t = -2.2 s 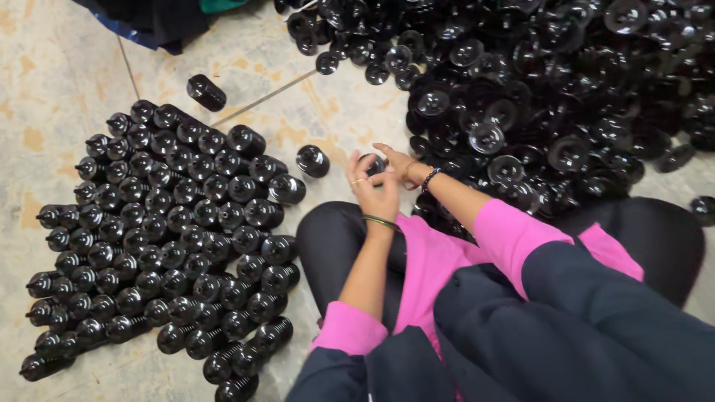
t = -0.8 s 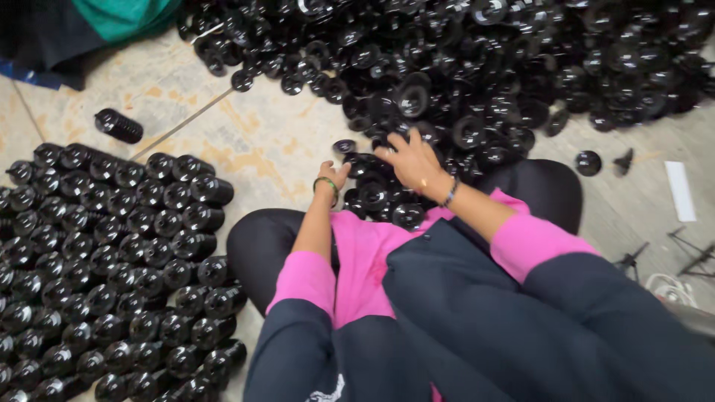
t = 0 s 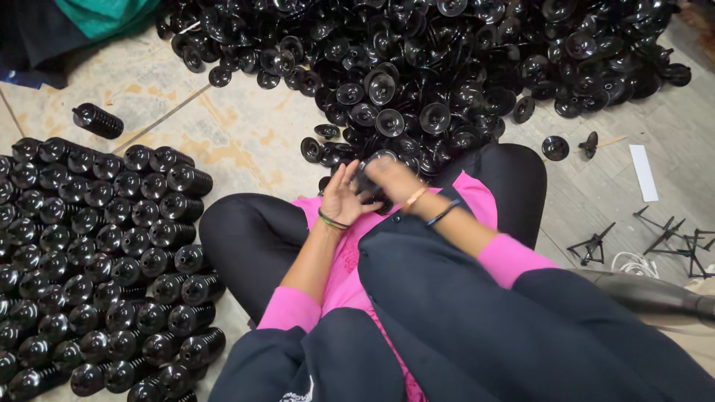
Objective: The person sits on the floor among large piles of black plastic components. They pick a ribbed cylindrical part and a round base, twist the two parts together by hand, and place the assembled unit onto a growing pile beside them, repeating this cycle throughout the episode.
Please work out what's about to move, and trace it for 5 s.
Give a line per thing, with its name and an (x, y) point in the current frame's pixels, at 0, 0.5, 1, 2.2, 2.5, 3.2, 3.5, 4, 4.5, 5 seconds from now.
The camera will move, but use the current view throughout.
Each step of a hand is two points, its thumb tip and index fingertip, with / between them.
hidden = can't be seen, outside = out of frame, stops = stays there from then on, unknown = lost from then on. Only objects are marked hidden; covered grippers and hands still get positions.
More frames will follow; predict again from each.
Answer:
ribbed stack of black plastic discs: (364, 183) (327, 173) (339, 175) (336, 179) (336, 180) (330, 180) (343, 172) (353, 183) (333, 175) (340, 176)
left hand: (341, 170)/(356, 164) (321, 157)/(325, 146) (324, 159)/(341, 155) (330, 160)/(330, 160) (332, 160)/(331, 159) (323, 156)/(324, 157) (329, 157)/(341, 157) (369, 188)/(359, 170) (333, 162)/(327, 160) (335, 162)/(332, 158)
right hand: (367, 163)/(366, 166) (384, 129)/(383, 115) (348, 178)/(343, 159) (382, 165)/(392, 158) (375, 156)/(365, 147) (358, 151)/(360, 135) (356, 166)/(352, 156) (369, 174)/(368, 173) (366, 139)/(365, 122) (361, 161)/(360, 157)

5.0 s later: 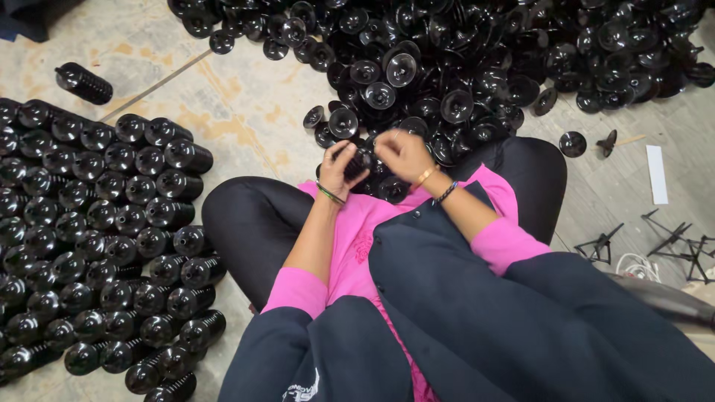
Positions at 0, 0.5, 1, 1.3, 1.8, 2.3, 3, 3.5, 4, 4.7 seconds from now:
ribbed stack of black plastic discs: (355, 163) (304, 153) (339, 152) (348, 157) (291, 148) (317, 147) (333, 148) (293, 133) (267, 139) (209, 174)
left hand: (351, 148)/(346, 143) (298, 133)/(290, 135) (335, 138)/(334, 136) (349, 150)/(344, 139) (281, 130)/(272, 136) (307, 127)/(304, 128) (338, 148)/(326, 135) (247, 133)/(273, 133) (207, 130)/(209, 125) (293, 121)/(305, 129)
right hand: (379, 149)/(378, 144) (331, 126)/(308, 107) (354, 149)/(349, 139) (372, 152)/(365, 144) (304, 124)/(296, 119) (346, 114)/(343, 108) (363, 138)/(360, 135) (298, 119)/(297, 112) (242, 147)/(244, 118) (330, 123)/(326, 101)

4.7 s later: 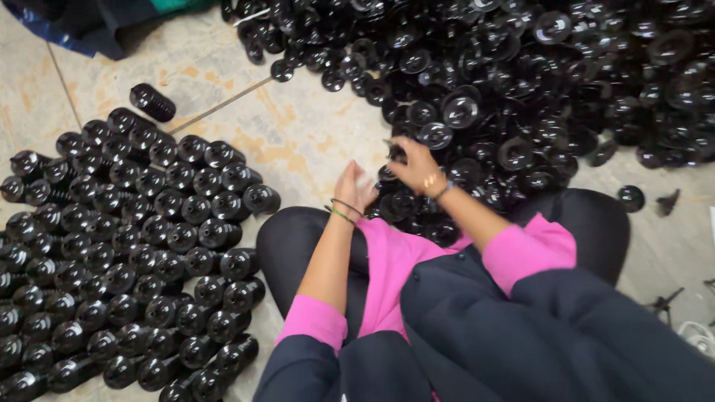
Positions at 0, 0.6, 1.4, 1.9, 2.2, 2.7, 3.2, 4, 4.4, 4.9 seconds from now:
ribbed stack of black plastic discs: (395, 153) (420, 219) (421, 226) (428, 231) (436, 229) (440, 234) (430, 239) (420, 225) (416, 208) (431, 216)
left hand: (352, 158)/(361, 165) (399, 190)/(419, 188) (397, 199)/(421, 201) (406, 203)/(430, 201) (406, 200)/(437, 197) (411, 204)/(442, 199) (407, 210)/(438, 213) (424, 202)/(427, 200) (416, 194)/(414, 191) (419, 199)/(422, 189)
right hand: (391, 164)/(389, 142) (442, 221)/(436, 205) (438, 245)/(429, 226) (443, 237)/(431, 216) (460, 236)/(451, 222) (459, 243)/(451, 231) (441, 256)/(439, 234) (455, 220)/(461, 200) (510, 162)/(515, 144) (443, 214)/(443, 198)

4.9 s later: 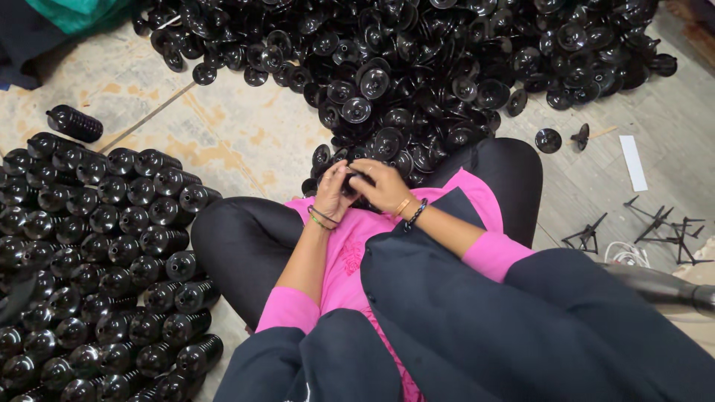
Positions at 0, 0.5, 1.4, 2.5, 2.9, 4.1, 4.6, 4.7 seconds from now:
ribbed stack of black plastic discs: (353, 182) (353, 188) (351, 181) (356, 184) (338, 182) (350, 188) (338, 181) (328, 181)
left hand: (340, 168)/(345, 160) (339, 169)/(346, 168) (366, 183)/(355, 163) (360, 184)/(359, 167) (333, 166)/(327, 161) (348, 174)/(351, 168) (341, 169)/(333, 162) (320, 161)/(322, 159)
right hand: (359, 176)/(358, 161) (361, 182)/(356, 172) (366, 164)/(364, 165) (373, 181)/(368, 181) (390, 168)/(382, 149) (369, 188)/(357, 176) (389, 148)/(389, 146) (401, 134)/(404, 129)

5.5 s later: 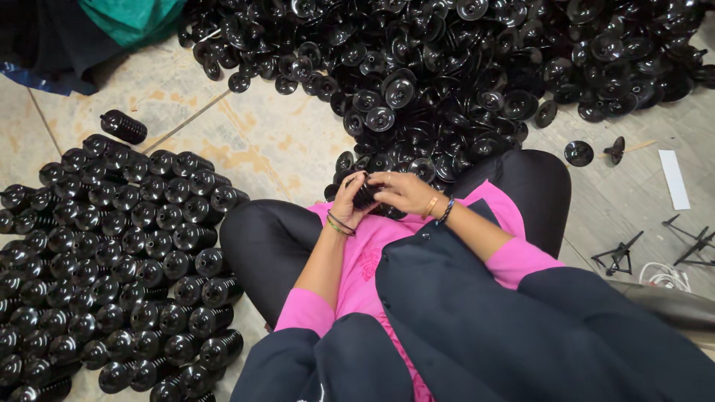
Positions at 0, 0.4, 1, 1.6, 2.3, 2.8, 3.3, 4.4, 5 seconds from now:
ribbed stack of black plastic discs: (364, 193) (373, 185) (360, 185) (372, 186) (362, 178) (366, 181) (362, 177) (375, 184) (381, 177)
left hand: (359, 177)/(363, 172) (386, 188)/(371, 171) (363, 175)/(359, 167) (386, 197)/(371, 174) (366, 174)/(365, 165) (373, 184)/(363, 170) (366, 177)/(356, 168) (379, 189)/(370, 174) (357, 168)/(373, 164)
right hand: (379, 198)/(373, 183) (398, 169)/(402, 158) (413, 153)/(419, 145) (399, 186)/(391, 179) (405, 161)/(401, 147) (393, 179)/(387, 167) (401, 146)/(402, 131) (405, 180)/(396, 175) (402, 164)/(397, 158)

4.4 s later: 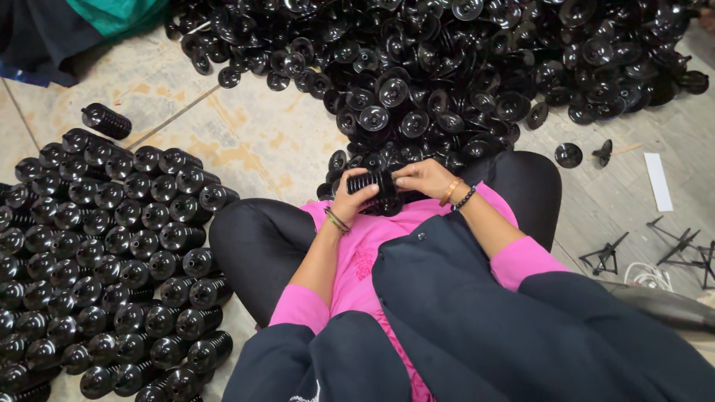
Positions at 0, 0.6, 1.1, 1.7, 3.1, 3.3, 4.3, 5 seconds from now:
ribbed stack of black plastic discs: (369, 184) (375, 177) (372, 177) (377, 179) (303, 146) (290, 141) (238, 184) (238, 184)
left hand: (374, 190)/(364, 174) (352, 168)/(367, 164) (349, 168)/(368, 168) (354, 173)/(367, 167) (256, 156)/(243, 149) (245, 156)/(249, 155) (372, 195)/(353, 175) (372, 169)/(370, 169)
right hand: (400, 181)/(390, 175) (397, 164)/(392, 158) (392, 172)/(389, 160) (387, 180)/(389, 161) (292, 153)/(303, 121) (276, 152)/(275, 115) (378, 177)/(383, 170) (423, 161)/(430, 164)

